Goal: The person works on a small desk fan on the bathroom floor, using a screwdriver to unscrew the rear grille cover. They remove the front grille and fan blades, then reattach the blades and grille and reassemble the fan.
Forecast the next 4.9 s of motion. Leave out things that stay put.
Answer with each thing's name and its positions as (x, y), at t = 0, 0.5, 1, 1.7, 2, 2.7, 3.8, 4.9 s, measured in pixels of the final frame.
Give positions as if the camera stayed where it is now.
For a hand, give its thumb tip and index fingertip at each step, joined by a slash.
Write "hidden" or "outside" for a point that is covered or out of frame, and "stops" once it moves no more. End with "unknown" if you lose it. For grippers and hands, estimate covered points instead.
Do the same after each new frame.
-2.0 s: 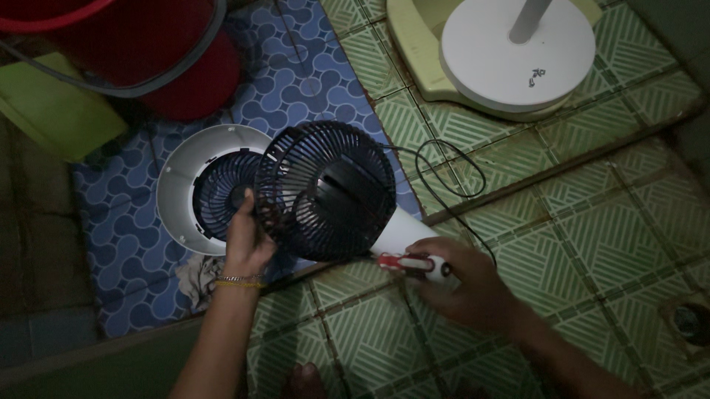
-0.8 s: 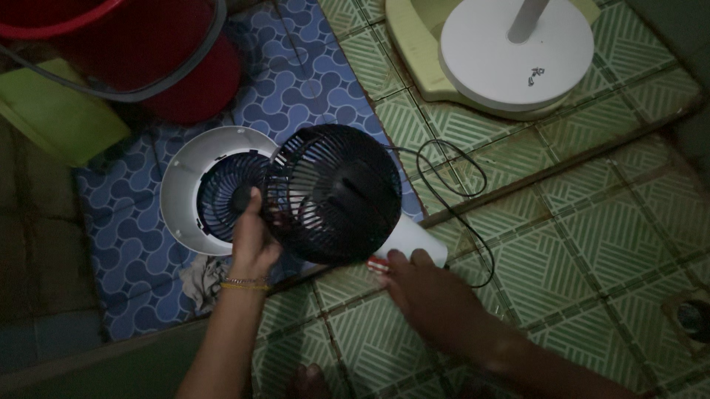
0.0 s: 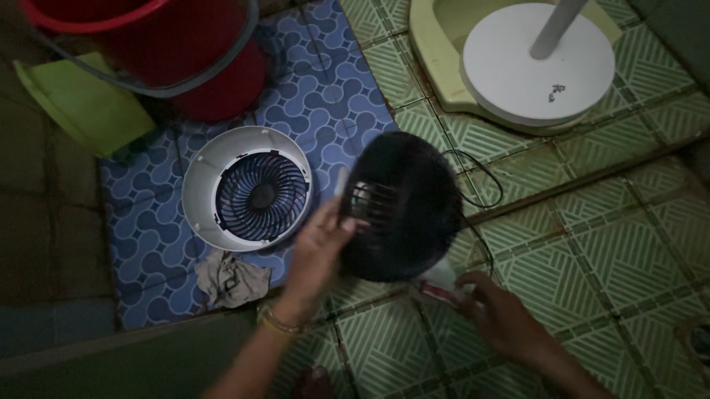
fan body with black rear grille and white neck: (404, 217) (424, 237) (422, 224) (406, 211) (400, 208) (400, 206) (402, 204) (396, 202)
screwdriver with red and white handle: (435, 293) (453, 315) (444, 310) (434, 307) (437, 290) (441, 286) (444, 288) (446, 281)
left hand: (350, 221)/(356, 199) (385, 298)/(385, 263) (376, 277)/(375, 261) (361, 260)/(364, 249) (359, 256)/(365, 260) (361, 253)/(370, 261) (362, 252)/(364, 273) (359, 249)/(357, 274)
right hand: (460, 301)/(459, 283) (460, 320)/(464, 310) (458, 314)/(458, 306) (441, 322)/(446, 300) (454, 316)/(461, 280) (458, 300)/(473, 264) (453, 304)/(467, 259) (464, 294)/(467, 269)

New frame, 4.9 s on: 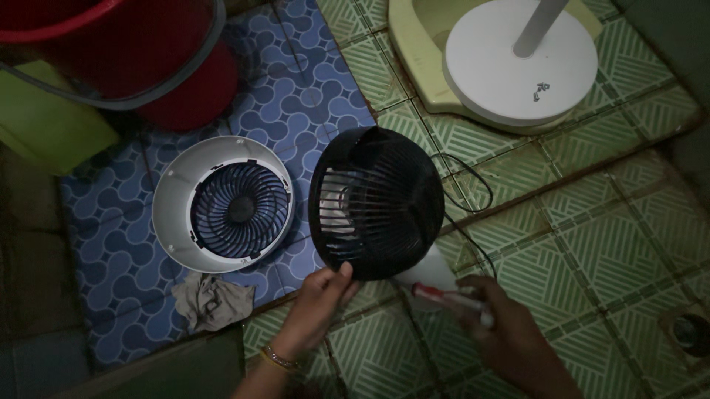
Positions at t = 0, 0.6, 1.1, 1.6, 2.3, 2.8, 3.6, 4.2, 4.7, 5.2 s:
fan body with black rear grille and white neck: (383, 214) (382, 213) (382, 212) (371, 209) (371, 209) (371, 203) (371, 206) (370, 205) (371, 205) (375, 209)
screwdriver with red and white handle: (438, 296) (440, 296) (444, 299) (467, 303) (388, 247) (355, 242) (355, 242) (362, 230) (366, 228) (374, 227)
left hand: (346, 266)/(345, 291) (346, 263)/(362, 271) (347, 263)/(363, 266) (340, 249)/(324, 228) (327, 248)/(309, 218) (328, 250)/(312, 222) (330, 251)/(311, 225) (331, 252)/(309, 223) (332, 250)/(306, 226) (332, 246)/(314, 222)
right hand: (457, 309)/(459, 283) (447, 318)/(455, 281) (457, 319)/(457, 288) (486, 334)/(490, 301) (409, 276)/(409, 246) (375, 272)/(358, 237) (375, 272)/(363, 237) (373, 251)/(372, 216) (375, 247)/(375, 184) (389, 248)/(391, 201)

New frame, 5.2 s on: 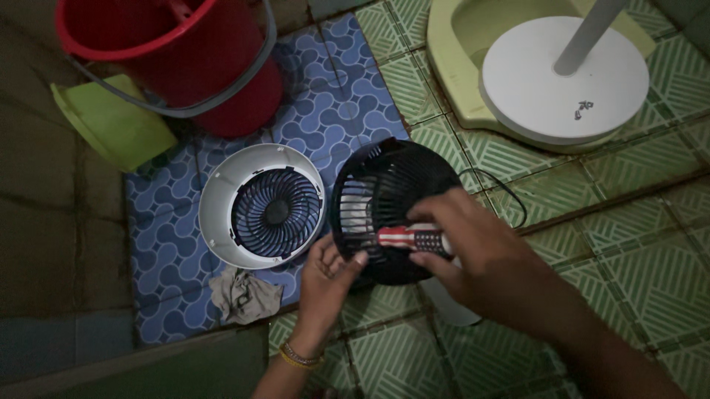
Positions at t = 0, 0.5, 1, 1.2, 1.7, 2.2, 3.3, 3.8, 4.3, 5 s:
fan body with black rear grille and white neck: (403, 221) (405, 220) (408, 218) (410, 218) (415, 218) (416, 218) (412, 222) (407, 223) (413, 224) (441, 213)
screwdriver with red and white handle: (399, 237) (400, 236) (407, 237) (409, 239) (416, 241) (418, 241) (558, 216) (587, 244) (532, 332) hidden
left hand: (358, 254)/(343, 230) (357, 251)/(344, 230) (361, 250)/(349, 232) (363, 251)/(351, 233) (367, 251)/(353, 232) (367, 251)/(355, 233) (360, 249)/(348, 230) (356, 251)/(345, 234) (363, 250)/(349, 233) (401, 243)/(386, 216)
right hand: (413, 259)/(418, 213) (417, 242)/(431, 193) (422, 257)/(429, 198) (423, 258)/(434, 202) (441, 248)/(448, 210) (440, 254)/(444, 210) (575, 226)/(556, 210) (572, 254)/(577, 231) (527, 339)/(537, 346) (438, 278)/(480, 223)

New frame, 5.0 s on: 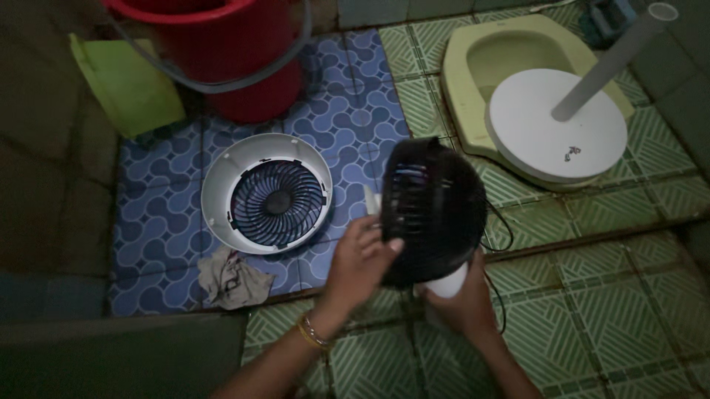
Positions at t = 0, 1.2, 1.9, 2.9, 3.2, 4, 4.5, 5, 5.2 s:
fan body with black rear grille and white neck: (435, 224) (404, 224) (400, 223) (418, 214) (422, 217) (464, 220) (398, 239) (389, 236) (396, 238)
white fan cover with black spiral grille: (266, 194) (254, 163) (237, 135) (341, 182) (356, 189) (408, 191) (383, 210) (382, 210) (391, 214)
left hand: (397, 245)/(384, 218) (243, 223)/(248, 208) (261, 216)/(173, 174) (367, 266)/(288, 203) (379, 272)/(308, 210) (398, 285)/(377, 235) (274, 200)/(285, 178) (321, 223)/(318, 197) (332, 227)/(325, 201)
right hand: (422, 286)/(467, 239) (419, 268)/(396, 268) (412, 273)/(387, 269) (385, 291)/(421, 251) (385, 292)/(420, 253) (406, 293)/(427, 254) (426, 298)/(391, 285) (415, 285)/(386, 281) (419, 286)/(393, 281)

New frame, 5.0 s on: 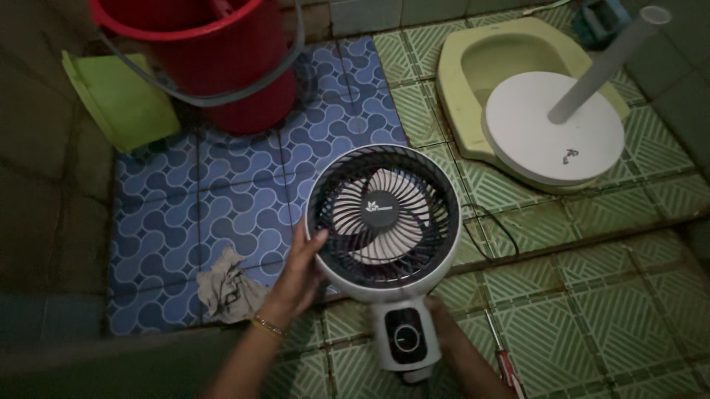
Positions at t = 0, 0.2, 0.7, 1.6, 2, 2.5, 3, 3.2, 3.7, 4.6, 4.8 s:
fan body with black rear grille and white neck: (390, 246) (397, 247) (398, 264) (402, 271) (399, 265) (400, 262) (402, 259) (402, 255) (403, 225) stops
white fan cover with black spiral grille: (383, 219) (392, 222) (397, 246) (400, 256) (395, 245) (396, 240) (398, 237) (398, 234) (403, 199) stops
left hand: (321, 235)/(318, 209) (332, 239)/(324, 212) (339, 250)/(322, 222) (329, 255)/(320, 227) (327, 242)/(326, 223) (325, 233)/(320, 221) (330, 230)/(337, 220) (330, 226)/(341, 216) (343, 190)/(344, 191) (310, 199)/(325, 201) (315, 197)/(328, 195)
right hand: (418, 295)/(388, 291) (423, 296)/(396, 290) (487, 282)/(475, 261) (475, 260)/(479, 230) (459, 255)/(479, 214) (428, 325)/(425, 319) (537, 271)/(531, 264) (460, 287)/(468, 250) (455, 240)/(452, 222) (465, 192)/(454, 206) (472, 185)/(456, 191)

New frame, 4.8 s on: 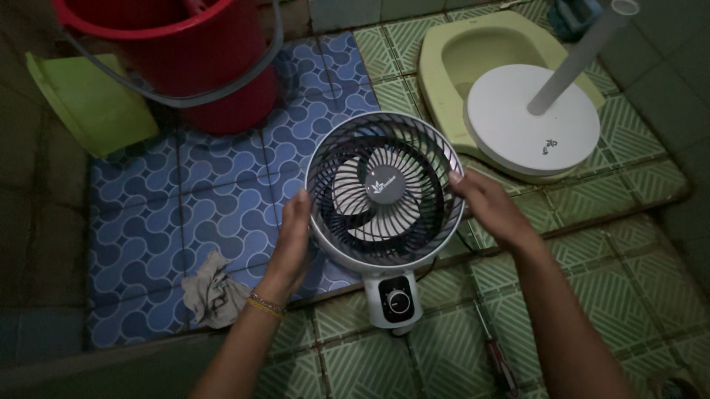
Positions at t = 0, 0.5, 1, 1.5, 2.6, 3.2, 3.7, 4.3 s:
fan body with black rear grille and white neck: (386, 219) (381, 221) (382, 220) (379, 216) (380, 216) (376, 213) (376, 207) (378, 214)
white fan cover with black spiral grille: (385, 191) (377, 200) (379, 202) (374, 203) (379, 207) (376, 209) (376, 203) (379, 208)
left hand: (299, 195)/(313, 193) (299, 204)/(306, 198) (297, 205)/(301, 196) (287, 208)/(301, 192) (287, 215)/(297, 192) (279, 221)/(291, 201) (276, 212)/(292, 200) (283, 210)/(296, 197)
right hand: (456, 178)/(441, 185) (446, 186)/(442, 174) (449, 187)/(442, 176) (445, 197)/(441, 171) (453, 212)/(450, 186) (452, 214)/(451, 189) (449, 205)/(443, 185) (451, 216)/(453, 194)

